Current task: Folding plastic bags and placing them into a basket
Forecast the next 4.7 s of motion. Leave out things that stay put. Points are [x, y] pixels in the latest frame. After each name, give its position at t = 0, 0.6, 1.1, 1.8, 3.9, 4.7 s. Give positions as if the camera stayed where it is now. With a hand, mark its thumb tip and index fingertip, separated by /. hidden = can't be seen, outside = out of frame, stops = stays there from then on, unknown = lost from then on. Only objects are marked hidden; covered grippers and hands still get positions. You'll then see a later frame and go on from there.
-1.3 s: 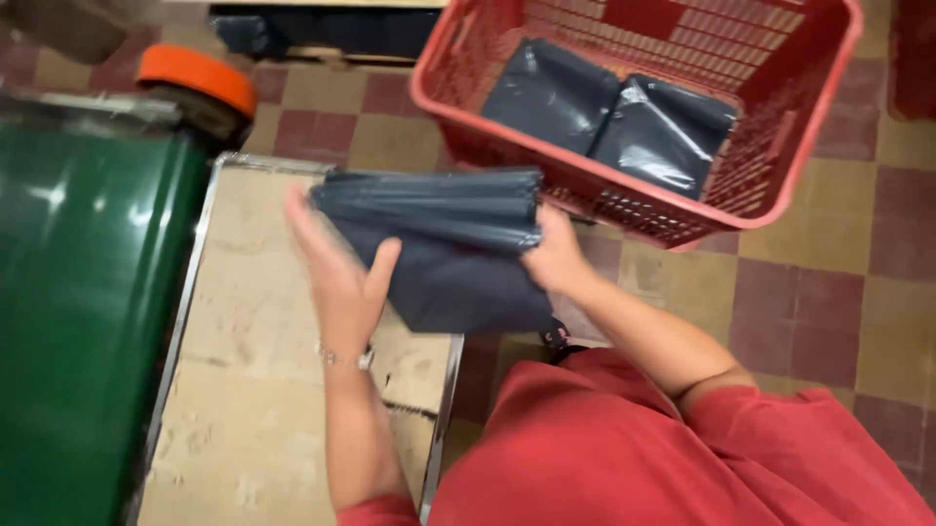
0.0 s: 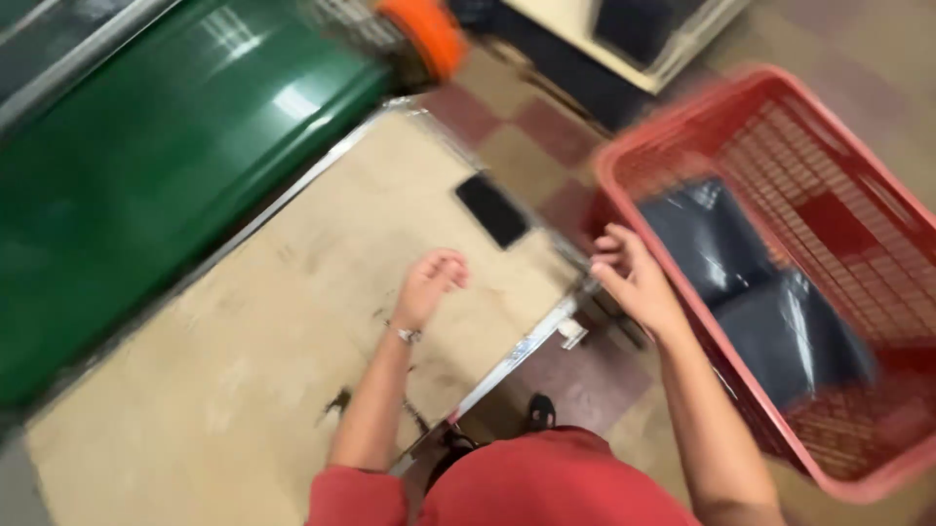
long black plastic bag stack: hidden outside outside [71, 519] outside [152, 479]
long black plastic bag stack: hidden [68, 98] [151, 145] [321, 239] stops
left hand: [454, 268]/[465, 264] [125, 370]/[140, 369] [70, 374]/[106, 349] outside outside [103, 510]/[97, 516]
right hand: [597, 267]/[611, 231] [292, 235]/[296, 240] [241, 192]/[267, 206] [285, 395]/[297, 433] outside [233, 345]/[243, 329]

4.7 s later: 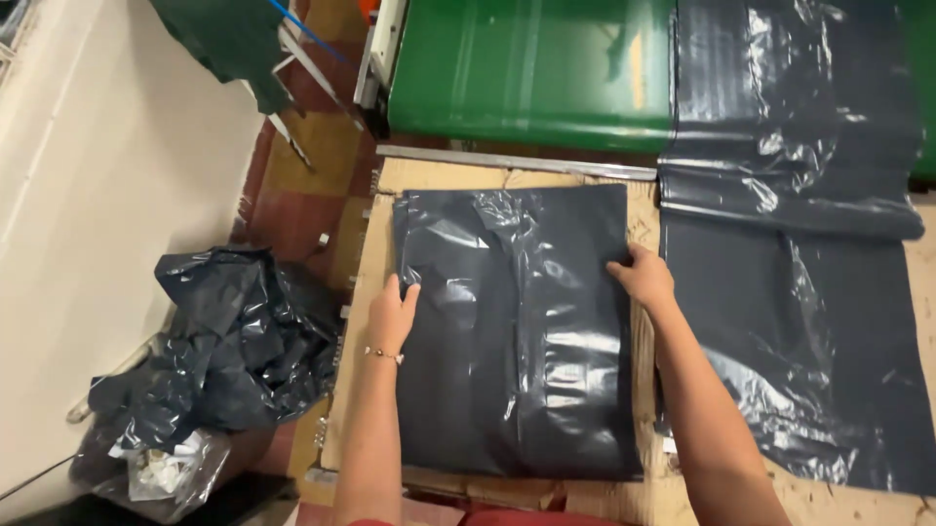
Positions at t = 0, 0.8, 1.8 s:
long black plastic bag stack: [515, 329] [505, 355] [498, 398]
left hand: [415, 283]/[397, 276] [450, 292]/[484, 288] [514, 405]/[501, 356]
right hand: [608, 260]/[621, 252] [591, 287]/[586, 280] [487, 382]/[505, 334]

